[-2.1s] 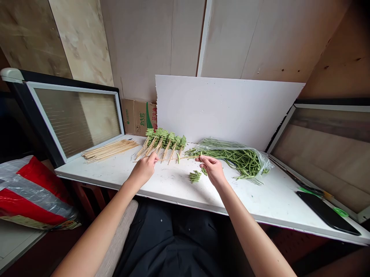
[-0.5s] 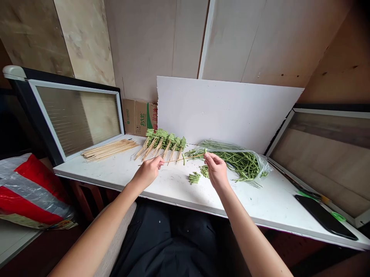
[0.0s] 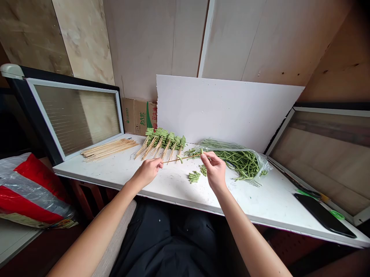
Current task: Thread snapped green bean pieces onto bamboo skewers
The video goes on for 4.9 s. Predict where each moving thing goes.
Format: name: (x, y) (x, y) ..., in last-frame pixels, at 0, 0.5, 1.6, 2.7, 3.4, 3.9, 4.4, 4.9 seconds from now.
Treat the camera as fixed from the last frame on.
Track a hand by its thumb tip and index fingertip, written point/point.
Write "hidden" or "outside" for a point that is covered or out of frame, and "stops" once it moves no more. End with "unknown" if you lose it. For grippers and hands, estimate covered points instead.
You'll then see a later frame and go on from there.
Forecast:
green bean piece: (202, 152) (200, 151) (186, 160) (181, 162) (179, 159) stops
green bean piece: hidden hidden hidden (197, 173) (198, 165) (199, 158) stops
left hand: (156, 167)/(161, 169) (158, 162)/(162, 165) (164, 166)/(168, 169) (157, 165)/(162, 166) stops
right hand: (202, 155)/(200, 155) (200, 156)/(199, 153) (186, 164)/(187, 165) (196, 172)/(198, 175) unknown

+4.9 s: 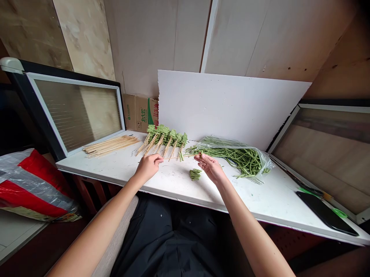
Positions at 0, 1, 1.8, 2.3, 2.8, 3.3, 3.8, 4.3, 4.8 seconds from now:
green bean piece: (201, 155) (199, 158) (189, 157) (185, 155) stops
green bean piece: hidden hidden hidden hidden (197, 171) (201, 154) stops
right hand: (202, 155)/(199, 155) (200, 156)/(198, 158) (190, 160)/(190, 165) (196, 163)/(193, 162) (197, 171)/(196, 172) (201, 158)/(198, 157) (204, 155)/(200, 155) stops

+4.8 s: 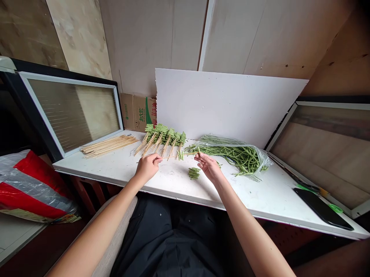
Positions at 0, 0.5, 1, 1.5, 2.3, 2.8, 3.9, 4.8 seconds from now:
green bean piece: (199, 152) (199, 152) (199, 152) (199, 152) (189, 158) (189, 155) (185, 154) (185, 154)
right hand: (201, 154)/(198, 155) (201, 154)/(199, 154) (200, 154)/(198, 155) (199, 153)/(199, 156) (193, 156)/(192, 161) (195, 157)/(192, 158) (199, 157)/(199, 157) (201, 155)/(202, 151)

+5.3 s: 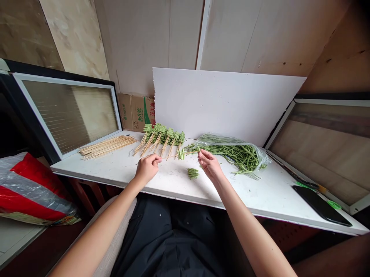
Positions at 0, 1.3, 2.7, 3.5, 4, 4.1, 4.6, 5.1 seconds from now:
green bean piece: (199, 150) (195, 153) (184, 154) stops
green bean piece: hidden hidden (196, 169) (198, 154) stops
right hand: (199, 154)/(201, 150) (195, 153)/(195, 154) (193, 169)/(197, 171) (200, 155)/(198, 154) stops

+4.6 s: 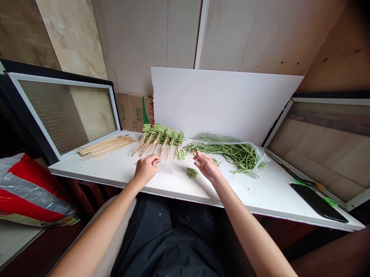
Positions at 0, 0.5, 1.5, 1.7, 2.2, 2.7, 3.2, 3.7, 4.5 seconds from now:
green bean piece: (197, 153) (197, 153) (199, 150) (199, 150) (190, 153) (185, 152) (184, 152) (187, 152) (187, 153)
green bean piece: hidden hidden hidden hidden hidden hidden (193, 165) (201, 153) (200, 152)
right hand: (199, 153)/(196, 152) (198, 152)/(196, 153) (199, 150)/(198, 152) (199, 150)/(198, 153) (195, 151)/(191, 153) (188, 166)/(191, 171) (191, 165)/(189, 164) (203, 153)/(201, 153) (203, 151)/(198, 151)

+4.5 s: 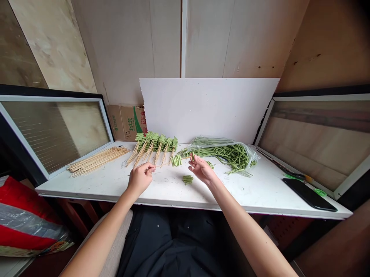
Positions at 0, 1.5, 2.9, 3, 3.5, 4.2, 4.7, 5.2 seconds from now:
green bean piece: (193, 157) (193, 157) (190, 158) (190, 158) (189, 157) (181, 160) stops
left hand: (151, 169)/(154, 171) (151, 169)/(155, 171) (145, 170)/(152, 170) (145, 169)/(152, 170) (143, 171)/(152, 171) (145, 168)/(154, 167) stops
right hand: (195, 156)/(191, 156) (194, 155)/(190, 155) (190, 157)/(190, 161) (189, 158)/(190, 161) (188, 156)/(188, 159) (182, 160)/(183, 166) stops

